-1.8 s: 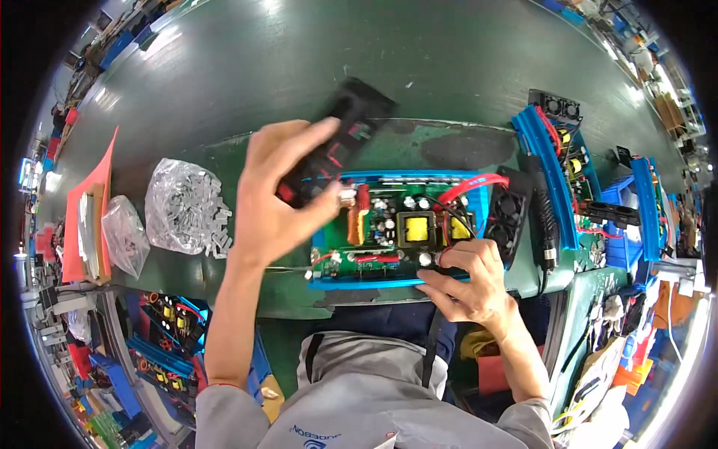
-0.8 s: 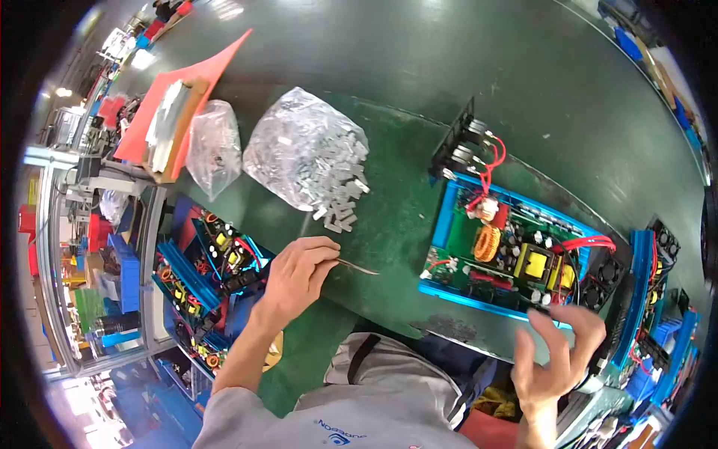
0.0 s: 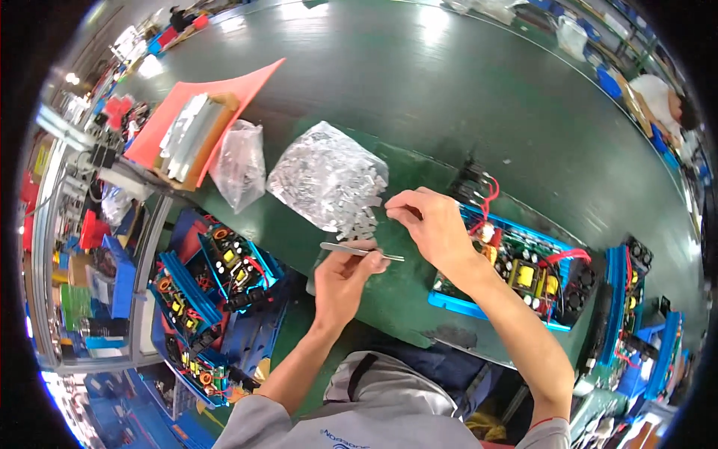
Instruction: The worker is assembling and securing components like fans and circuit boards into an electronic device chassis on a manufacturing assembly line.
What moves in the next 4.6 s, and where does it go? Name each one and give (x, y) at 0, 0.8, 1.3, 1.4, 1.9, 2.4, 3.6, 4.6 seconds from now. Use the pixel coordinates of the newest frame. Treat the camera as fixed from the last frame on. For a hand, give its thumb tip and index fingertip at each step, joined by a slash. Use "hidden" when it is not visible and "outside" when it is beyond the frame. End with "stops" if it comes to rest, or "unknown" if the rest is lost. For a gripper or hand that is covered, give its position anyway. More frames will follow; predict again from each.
metal tweezers: (361, 251) (474, 298) (500, 307) (506, 309) (526, 315) (527, 316) (496, 317) hidden
black electric screwdriver: (590, 331) (590, 331) (590, 331) (590, 331) (495, 384) (464, 365) (485, 386) (477, 387)
small metal clamp plate: (385, 205) (502, 319) (510, 310) (512, 310) hidden hidden hidden hidden
left hand: (371, 257)/(371, 246) (473, 308)/(472, 290) (485, 305)/(487, 299) (489, 305)/(492, 302) (493, 288)/(498, 283) (497, 289)/(498, 281) (498, 318)/(510, 311) (498, 328)/(514, 313)
right hand: (396, 212)/(394, 204) (506, 326)/(508, 311) (576, 367)/(595, 361) (576, 363)/(598, 358) (465, 420)/(477, 405) (447, 403)/(466, 383) (498, 410)/(449, 406) (493, 404)/(445, 395)

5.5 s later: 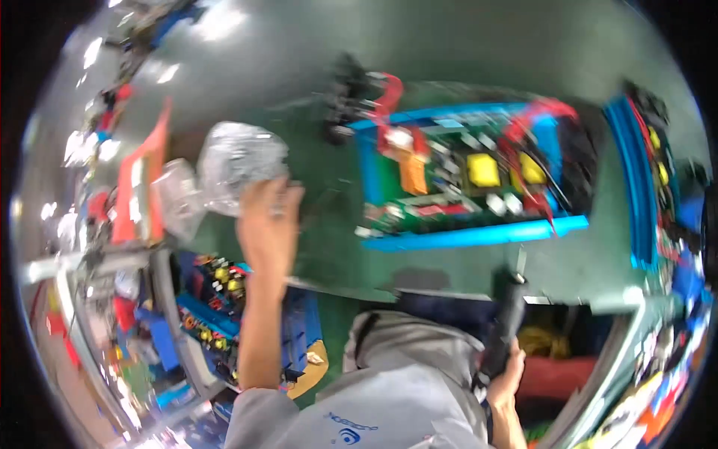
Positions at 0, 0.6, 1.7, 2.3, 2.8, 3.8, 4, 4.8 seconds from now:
black electric screwdriver: (503, 328) (469, 307) (471, 324) (475, 325) (478, 325) (492, 309) (461, 310) (453, 308)
left hand: (297, 193)/(287, 186) (387, 174)/(385, 145) (459, 223)/(458, 213) (461, 224)/(464, 213) (458, 242)/(476, 218) (260, 169)/(255, 163) (260, 159)/(254, 152) (436, 194)/(443, 187)
right hand: (518, 347)/(488, 335) (485, 345)/(473, 318) (503, 344)/(457, 338) (513, 342)/(457, 338) (510, 348)/(460, 340) (509, 343)/(481, 326) (478, 348)/(470, 324) (492, 322)/(442, 320)

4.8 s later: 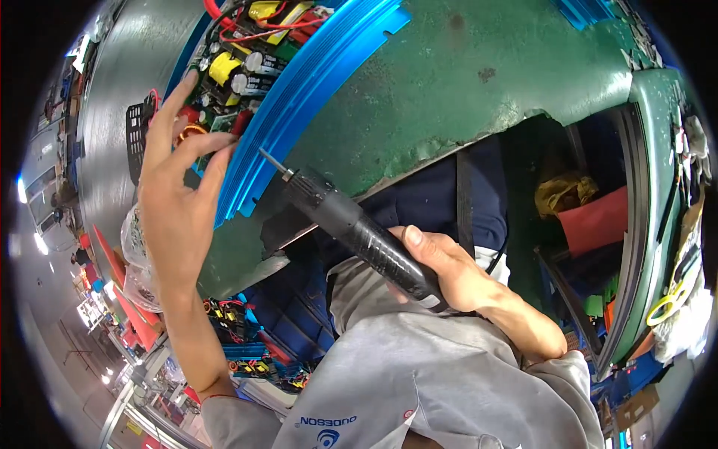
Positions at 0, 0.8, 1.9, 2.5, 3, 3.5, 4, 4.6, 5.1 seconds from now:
black electric screwdriver: (359, 233) (396, 240) (442, 213) (360, 237) (354, 236) (377, 246) (375, 250) (378, 256) (391, 260)
left hand: (222, 147)/(223, 134) (259, 194)/(240, 158) (168, 210)/(158, 203) (161, 221)/(154, 214) (153, 221)/(149, 218) (212, 218)/(203, 192) (248, 185)/(234, 176) (246, 188)/(238, 176) (264, 219)/(255, 184)
right hand: (412, 225)/(371, 249) (461, 230)/(403, 274) (493, 231)/(461, 237) (411, 264)/(391, 238) (404, 249)/(381, 247) (425, 249)/(387, 259) (421, 259)/(389, 267) (426, 254)/(389, 281) (430, 258)/(393, 278)

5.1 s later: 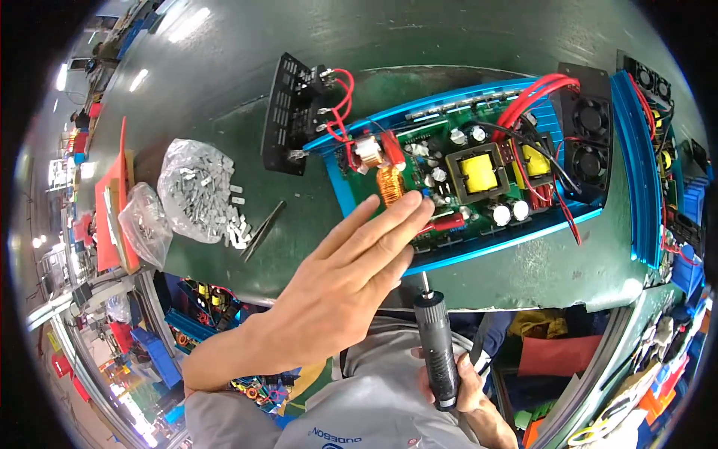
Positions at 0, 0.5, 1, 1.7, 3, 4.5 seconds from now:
blue inverter chassis with circuit board: (460, 177) (460, 177) (449, 161) outside stops
blue inverter chassis with circuit board: (645, 168) (645, 168) (645, 168) (645, 168) (567, 165) (553, 167)
black electric screwdriver: (435, 346) (439, 343) (418, 330) (481, 332) (648, 224) (648, 224)
black dual-fan end panel: (645, 76) (645, 76) (645, 76) (645, 76) (549, 59) (505, 85)
black socket end panel: (680, 230) (680, 230) (680, 230) (680, 230) (654, 214) (668, 195)
left hand: (383, 286)/(398, 256) (376, 288)/(383, 260) (386, 254)/(394, 232) (605, 132)/(576, 117) (549, 199)/(530, 235) (480, 137)/(445, 101)
right hand: (465, 355)/(411, 351) (466, 368)/(436, 346) (452, 350)/(418, 347) (497, 364)/(477, 336) (636, 240)/(650, 213) (650, 230)/(672, 211)

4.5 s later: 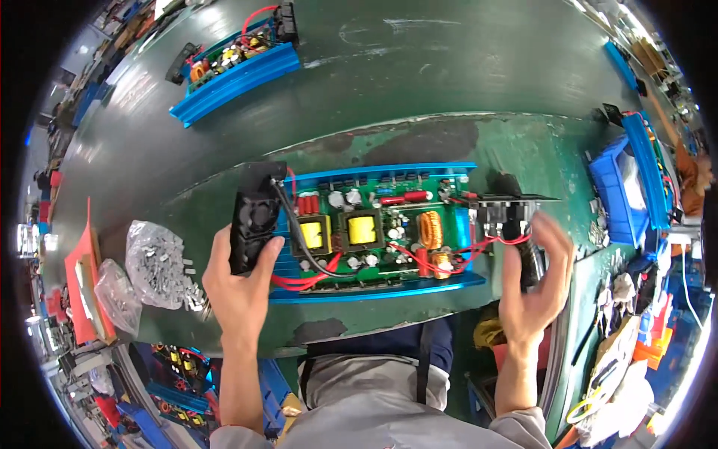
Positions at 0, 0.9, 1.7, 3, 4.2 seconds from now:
blue inverter chassis with circuit board: (376, 232) (376, 232) (371, 230) (364, 221) (364, 221)
metal tweezers: (195, 308) (195, 308) (195, 308) hidden (291, 289)
black dual-fan end panel: (256, 216) (227, 265) (258, 203) hidden (227, 210)
left hand: (272, 242)/(246, 228) (266, 271)/(237, 253) (275, 224)/(252, 187) (192, 298)/(193, 288) (273, 312)/(274, 291)
right hand: (508, 253)/(532, 223) (296, 217)/(278, 203) (360, 307)/(347, 291) (171, 256)/(163, 252) (372, 311)/(373, 294)

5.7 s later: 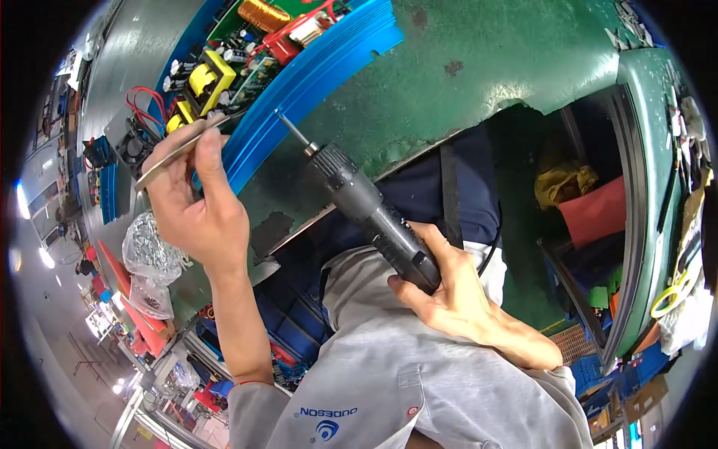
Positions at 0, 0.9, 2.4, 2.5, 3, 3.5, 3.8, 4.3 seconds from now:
blue inverter chassis with circuit board: (258, 79) (258, 79) (258, 79) (258, 79) (258, 79) (256, 114) stops
metal tweezers: (185, 149) (174, 195) (171, 246) (163, 247) (130, 250) outside outside outside
black electric screwdriver: (372, 213) (406, 251) (376, 257) stops
left hand: (202, 134)/(185, 126) (236, 176)/(205, 165) (196, 234)/(186, 241) (224, 242)/(203, 242) (174, 233)/(154, 227) outside outside outside
right hand: (396, 283)/(399, 227) (441, 262)/(405, 280) (380, 311)/(383, 288) (380, 311)/(384, 294) (385, 312)/(394, 294) (384, 311)/(389, 291) (381, 311)/(385, 289) (381, 311)/(383, 283)

